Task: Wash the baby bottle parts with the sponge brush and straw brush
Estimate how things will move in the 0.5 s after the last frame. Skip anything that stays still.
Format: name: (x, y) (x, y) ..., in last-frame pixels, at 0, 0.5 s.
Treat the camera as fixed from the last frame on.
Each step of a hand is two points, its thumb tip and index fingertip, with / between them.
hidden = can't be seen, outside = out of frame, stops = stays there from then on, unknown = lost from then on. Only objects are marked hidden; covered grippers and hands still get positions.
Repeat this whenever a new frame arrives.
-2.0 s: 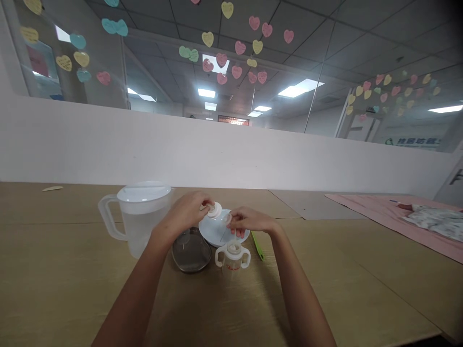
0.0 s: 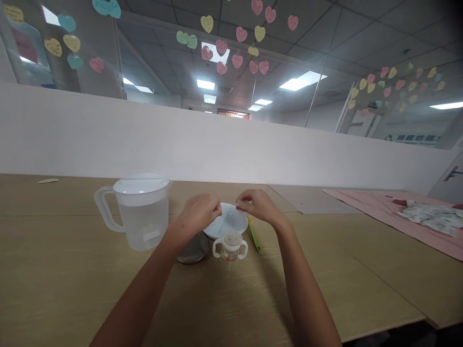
white screw collar ring: (237, 212) (251, 227)
silicone nipple with weighted straw: (238, 203) (250, 218)
right hand: (237, 208)/(236, 206) (249, 221)/(249, 221)

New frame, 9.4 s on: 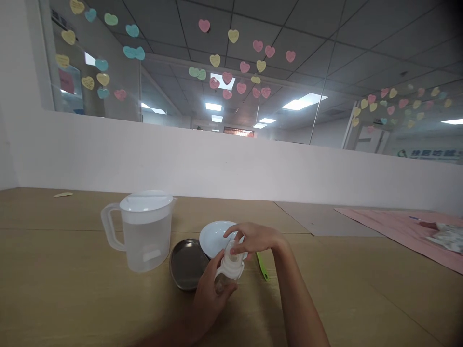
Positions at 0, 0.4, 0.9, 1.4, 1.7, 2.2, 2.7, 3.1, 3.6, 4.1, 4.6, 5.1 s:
white screw collar ring: (232, 261) (230, 258) (229, 259) (230, 264) (230, 264) (228, 261) (229, 259) (228, 261) (229, 260) (230, 261) (227, 265) (230, 237)
silicone nipple with weighted straw: (234, 252) (231, 251) (230, 252) (230, 253) (230, 253) (229, 254) (230, 252) (230, 253) (230, 254) (228, 256) (226, 259) (230, 230)
clear plastic bottle cap: (234, 248) (241, 224) (227, 240) hidden hidden hidden hidden hidden hidden hidden hidden hidden
left hand: (234, 282)/(224, 252) (233, 280)/(226, 254) (233, 282)/(228, 254) (234, 280)/(226, 253) (233, 281)/(225, 253) (232, 280)/(223, 250) (232, 279)/(223, 249) (233, 279)/(224, 250) (233, 279)/(224, 250) (233, 280)/(225, 251) (231, 294)/(233, 263) (231, 292)/(230, 256)
right hand: (229, 255)/(223, 238) (243, 231)/(235, 216) (232, 251)/(229, 239) (221, 267)/(226, 252) (219, 263)/(227, 253) (228, 253)/(231, 255) (227, 262)/(227, 250) (232, 258)/(227, 257) (227, 261)/(231, 254) (234, 256)/(230, 259) (234, 254)/(223, 265) (233, 228)/(229, 224)

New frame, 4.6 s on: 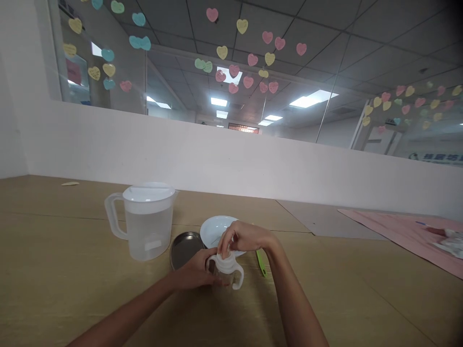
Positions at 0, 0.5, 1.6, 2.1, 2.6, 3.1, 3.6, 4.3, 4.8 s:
white screw collar ring: (226, 258) (230, 231) (255, 202) (231, 210) (230, 207) (231, 216) (220, 239) (214, 237) (214, 237)
silicone nipple with weighted straw: (226, 253) (230, 225) (260, 199) (238, 205) (238, 206) (259, 207) (239, 227) (233, 242) (233, 242)
left hand: (228, 286)/(232, 258) (229, 285)/(229, 250) (230, 237)/(231, 230) (239, 216)/(240, 206) (241, 217)/(242, 199) (235, 225)/(233, 215) (218, 243)/(220, 236) (146, 180)/(144, 191) (136, 185)/(121, 195)
right hand: (234, 249)/(221, 259) (233, 222)/(230, 218) (262, 193)/(262, 191) (234, 202)/(236, 199) (235, 201)/(232, 198) (256, 199)/(255, 204) (243, 228)/(244, 229) (274, 245)/(268, 243) (266, 247)/(261, 248)

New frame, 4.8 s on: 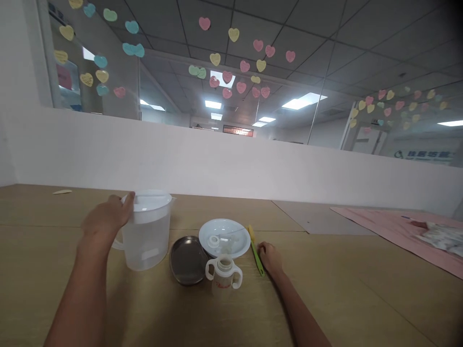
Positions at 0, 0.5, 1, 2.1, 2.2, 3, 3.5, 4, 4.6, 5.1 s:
translucent lidded water pitcher: (147, 231) (161, 223) (189, 206) (190, 201) (190, 201) (192, 199) (191, 210) (191, 215) (195, 214) (164, 212)
baby bottle with white handles: (224, 274) (224, 274) (224, 274) (224, 274) (224, 274) (224, 274) (224, 270) (223, 265) stops
left hand: (135, 193)/(120, 203) (150, 193)/(146, 190) (194, 194)/(187, 178) (206, 198)/(202, 178) (207, 198)/(202, 179) (210, 199)/(207, 178) (185, 184)/(175, 174) (210, 202)/(206, 182) (215, 206)/(212, 183) (150, 185)/(131, 176)
right hand: (264, 248)/(259, 249) (262, 249)/(258, 250) (262, 249)/(258, 250) (262, 249)/(259, 250) (262, 249)/(259, 250) (263, 248)/(259, 247) (230, 268)/(234, 268) (226, 268)/(236, 268) stops

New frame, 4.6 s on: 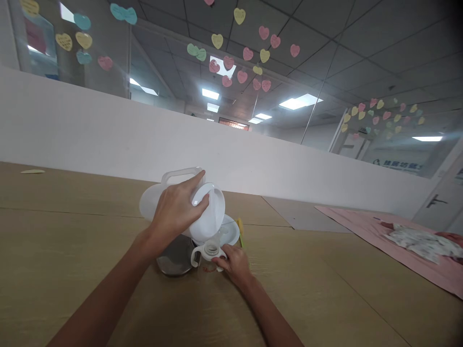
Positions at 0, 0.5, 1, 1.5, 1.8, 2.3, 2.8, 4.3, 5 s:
translucent lidded water pitcher: (184, 204) (150, 200) (137, 217) stops
yellow sponge brush with green handle: (241, 234) (241, 234) (241, 234) (241, 234) (241, 234) (241, 234) (241, 234) (265, 222) (242, 227)
left hand: (207, 197)/(206, 173) (135, 170)/(113, 159) (120, 172)/(95, 173) (228, 222)/(222, 233) (224, 222)/(225, 232) (221, 241)/(217, 246) (222, 242)/(216, 246) (213, 211)/(212, 212) (219, 203)/(213, 218)
right hand: (212, 260)/(222, 260) (213, 258)/(222, 261) (214, 257)/(220, 258) (247, 237)/(242, 240) (243, 242)/(241, 245) (241, 243)/(240, 243) (241, 243)/(240, 243) (258, 238)/(257, 229) (245, 244)/(239, 233)

